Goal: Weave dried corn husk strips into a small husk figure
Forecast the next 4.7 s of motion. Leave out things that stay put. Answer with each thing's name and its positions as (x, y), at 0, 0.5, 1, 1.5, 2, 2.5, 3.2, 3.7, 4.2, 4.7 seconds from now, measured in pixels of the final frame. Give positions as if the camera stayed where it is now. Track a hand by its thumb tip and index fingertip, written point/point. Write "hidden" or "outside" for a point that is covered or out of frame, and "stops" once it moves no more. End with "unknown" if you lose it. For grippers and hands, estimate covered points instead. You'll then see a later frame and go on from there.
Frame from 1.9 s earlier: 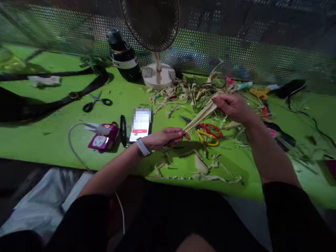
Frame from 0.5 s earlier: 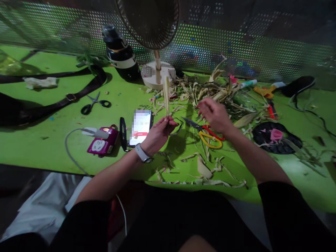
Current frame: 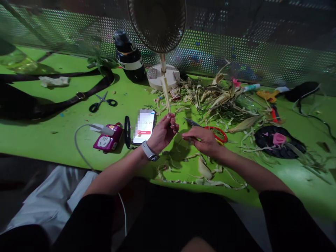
pale folded corn husk bundle: (166, 96) (197, 105) (209, 111) (199, 102) (166, 87) (141, 57) (157, 43) (168, 51) (156, 52) (159, 73)
red and yellow handled scissors: (209, 132) (209, 132) (209, 132) (209, 132) (204, 131) (211, 132) (208, 137) (208, 137) (212, 125) (224, 136)
left hand: (172, 115)/(173, 116) (190, 128)/(191, 132) (191, 134)/(191, 138) (189, 125)/(189, 130) (174, 111)/(175, 114) (161, 94)/(167, 93) (178, 99)/(185, 99) (182, 106)/(188, 105) (170, 96)/(176, 100) (162, 101)/(165, 107)
right hand: (186, 138)/(182, 138) (187, 151)/(184, 153) (181, 155)/(183, 160) (189, 162)/(181, 154) (210, 139)/(211, 134) (208, 134)/(211, 133) (213, 134)/(204, 149) (209, 133)/(204, 149) (207, 130)/(211, 132) (233, 123)/(232, 125)

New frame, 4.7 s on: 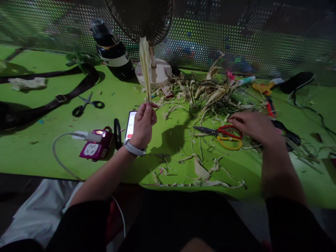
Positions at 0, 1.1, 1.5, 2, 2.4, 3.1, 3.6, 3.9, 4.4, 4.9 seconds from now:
pale folded corn husk bundle: (145, 70) (146, 77) (148, 76) (152, 79) (157, 82) (181, 101) (191, 108) (175, 94) (169, 95) (171, 95)
short thin husk strip: hidden hidden hidden (209, 103) (211, 96) (189, 120) (192, 118) (209, 104) hidden hidden
long thin husk strip: (201, 148) (201, 148) (201, 148) (201, 148) (201, 148) (201, 148) (201, 148) (201, 148) (203, 149) (201, 130)
left hand: (152, 102)/(156, 108) (150, 105)/(153, 109) (151, 105)/(155, 110) (155, 107)/(158, 111) (159, 110)/(161, 113) (173, 123)/(173, 127) (175, 127)/(174, 131) (168, 116)/(168, 121) stops

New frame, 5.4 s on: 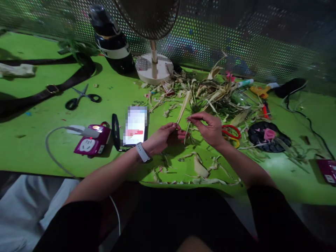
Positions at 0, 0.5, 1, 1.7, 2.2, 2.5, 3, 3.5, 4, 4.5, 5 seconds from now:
pale folded corn husk bundle: (184, 108) (203, 108) (208, 124) (207, 104) (213, 120) (192, 107) (196, 107) (209, 110) (203, 128) (201, 122) (193, 107)
long thin husk strip: (187, 132) (188, 131) (188, 134) (181, 127) (186, 138) (182, 129) (180, 129) (188, 132) (191, 140) (190, 135) (179, 125)
left hand: (178, 126)/(180, 130) (184, 131)/(183, 138) (188, 143)/(187, 148) (183, 141)/(175, 142) (189, 149)/(183, 152) (184, 128)/(183, 133) (180, 129)/(179, 135) (187, 133)/(186, 138) (183, 139)/(187, 138) (184, 136)/(188, 136) (179, 125)/(179, 126)
right hand: (190, 121)/(189, 119) (190, 121)/(189, 120) (186, 126)/(184, 127) (192, 125)/(186, 123) (184, 130)/(182, 135) (185, 125)/(186, 127) (184, 138)/(179, 138) (187, 130)/(182, 130) (185, 130)/(187, 132) (192, 120)/(191, 121) (183, 129)/(179, 131)

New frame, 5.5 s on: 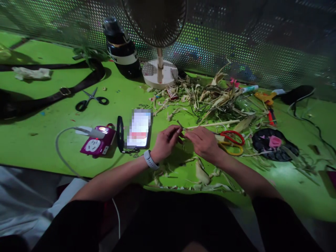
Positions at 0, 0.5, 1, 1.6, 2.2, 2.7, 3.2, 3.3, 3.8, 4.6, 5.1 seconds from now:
pale folded corn husk bundle: (209, 125) (210, 112) (187, 121) (172, 120) (176, 124) (176, 124) (182, 124) (184, 123) (196, 120) (199, 117) (199, 124)
long thin husk strip: (182, 132) (182, 136) (185, 145) (183, 138) (185, 138) (188, 143) (187, 150) (187, 150) (185, 129) (187, 127) (185, 135)
left hand: (184, 132)/(184, 131) (185, 137)/(186, 133) (185, 144)/(190, 143) (185, 135)/(184, 136) (186, 140)/(187, 143) (185, 140)/(185, 137) (188, 150)/(188, 148) (187, 149)/(187, 147) (184, 141)/(182, 136) (185, 138)/(181, 135) (180, 137)/(184, 134)
right hand: (189, 136)/(184, 135) (192, 131)/(188, 130) (191, 133)/(188, 134) (188, 137)/(188, 137) (187, 138)/(186, 136) (190, 141)/(190, 146) (183, 140)/(188, 144) (183, 140)/(188, 143) (185, 137)/(187, 137) stops

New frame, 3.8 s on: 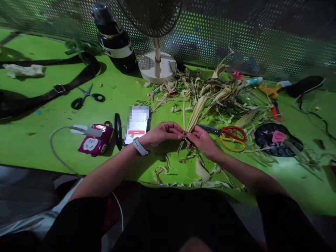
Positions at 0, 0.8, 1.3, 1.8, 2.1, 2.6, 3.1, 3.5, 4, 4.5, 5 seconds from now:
pale folded corn husk bundle: (196, 115) (199, 113) (199, 120) (197, 116) (198, 115) (197, 119) (194, 120) (187, 126) (199, 123) (193, 122) (194, 119)
long thin husk strip: (184, 126) (187, 124) (184, 132) (187, 120) (189, 122) (187, 137) (184, 143) (186, 146) (187, 141) (186, 142) (186, 137)
left hand: (184, 138)/(181, 133) (184, 135)/(180, 131) (180, 134)/(183, 130) (179, 132)/(180, 132) (179, 136)/(182, 134) (182, 142)/(186, 142) (183, 141)/(185, 141) (184, 143)/(185, 143) (183, 143)/(186, 141) (182, 143)/(186, 139) (182, 139)/(185, 138)
right hand: (184, 133)/(186, 134) (184, 135)/(188, 132) (184, 135)/(188, 134) (187, 132)/(195, 128) (185, 136)/(186, 135) (190, 143)/(188, 142) (189, 142)/(189, 141) (192, 138)/(191, 138) (190, 144)/(188, 142) (190, 140)/(186, 139) (190, 135)/(186, 133)

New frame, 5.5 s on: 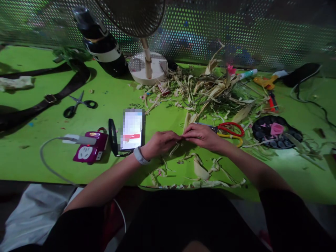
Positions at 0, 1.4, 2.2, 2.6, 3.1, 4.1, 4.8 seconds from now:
pale folded corn husk bundle: (193, 120) (193, 116) (195, 121) (196, 123) (184, 130) (173, 153) (174, 152)
long thin husk strip: (182, 137) (182, 136) (182, 138) (184, 139) (179, 130) (180, 144) (183, 144)
left hand: (178, 142)/(181, 141) (175, 142)/(182, 142) (178, 145)/(184, 145) (179, 144)/(184, 143) (174, 128)/(173, 130) (177, 141)/(175, 143) (180, 141)/(177, 144)
right hand: (186, 139)/(181, 140) (187, 139)/(181, 137) (187, 138)/(185, 138) (188, 137)/(186, 137) (195, 128)/(191, 130) (189, 146)/(190, 150) (188, 146)/(192, 150)

